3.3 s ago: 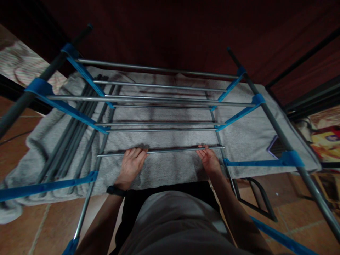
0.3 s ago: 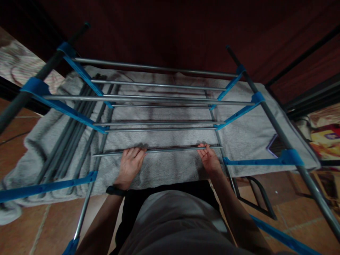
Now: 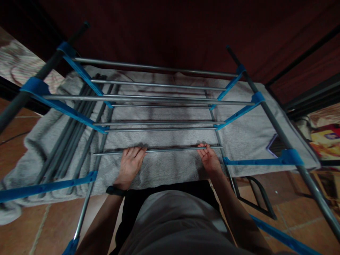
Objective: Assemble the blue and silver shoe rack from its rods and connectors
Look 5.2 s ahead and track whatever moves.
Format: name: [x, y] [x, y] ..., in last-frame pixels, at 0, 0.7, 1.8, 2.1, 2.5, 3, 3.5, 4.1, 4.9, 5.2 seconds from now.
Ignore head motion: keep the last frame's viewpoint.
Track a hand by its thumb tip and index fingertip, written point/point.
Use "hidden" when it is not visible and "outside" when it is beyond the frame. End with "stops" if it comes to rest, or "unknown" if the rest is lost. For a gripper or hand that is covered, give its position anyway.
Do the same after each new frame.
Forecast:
left hand: [145, 156]/[147, 150] [146, 156]/[147, 151] [146, 156]/[147, 152] [147, 156]/[147, 152] [147, 156]/[149, 151] [147, 156]/[148, 150] [142, 154]/[144, 151] [139, 155]/[143, 150] [144, 155]/[142, 155] [141, 155]/[143, 153]

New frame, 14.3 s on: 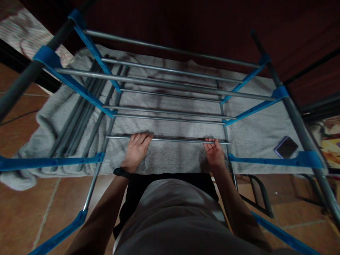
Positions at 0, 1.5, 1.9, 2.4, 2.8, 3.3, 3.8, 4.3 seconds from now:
left hand: [149, 143]/[154, 136] [148, 143]/[152, 137] [139, 141]/[143, 136] [121, 143]/[123, 135] [122, 143]/[125, 135] [119, 143]/[124, 139] [116, 142]/[120, 138] [117, 142]/[120, 138]
right hand: [216, 139]/[214, 141] [214, 140]/[214, 141] [221, 140]/[221, 139] [225, 139]/[224, 138] [222, 140]/[221, 139] [222, 140]/[224, 138] stops

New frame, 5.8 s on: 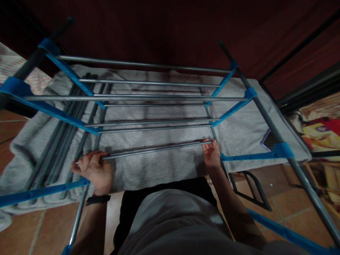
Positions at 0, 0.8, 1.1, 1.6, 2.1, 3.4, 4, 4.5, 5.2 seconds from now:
silver metal rod: [152, 149] [154, 148] [154, 145] [156, 137] [157, 134] [157, 132] [157, 130] [155, 126] [156, 119]
left hand: [105, 160]/[107, 155] [106, 161]/[106, 149] [105, 158]/[104, 151] [108, 156]/[106, 149] [109, 155]/[108, 148] [106, 154]/[103, 147] [101, 150]/[95, 147] unknown
right hand: [214, 140]/[213, 142] [215, 139]/[213, 140] [217, 134]/[218, 136] [219, 119]/[219, 118] [221, 113]/[221, 112] [222, 111]/[220, 111] [216, 114]/[215, 114] stops

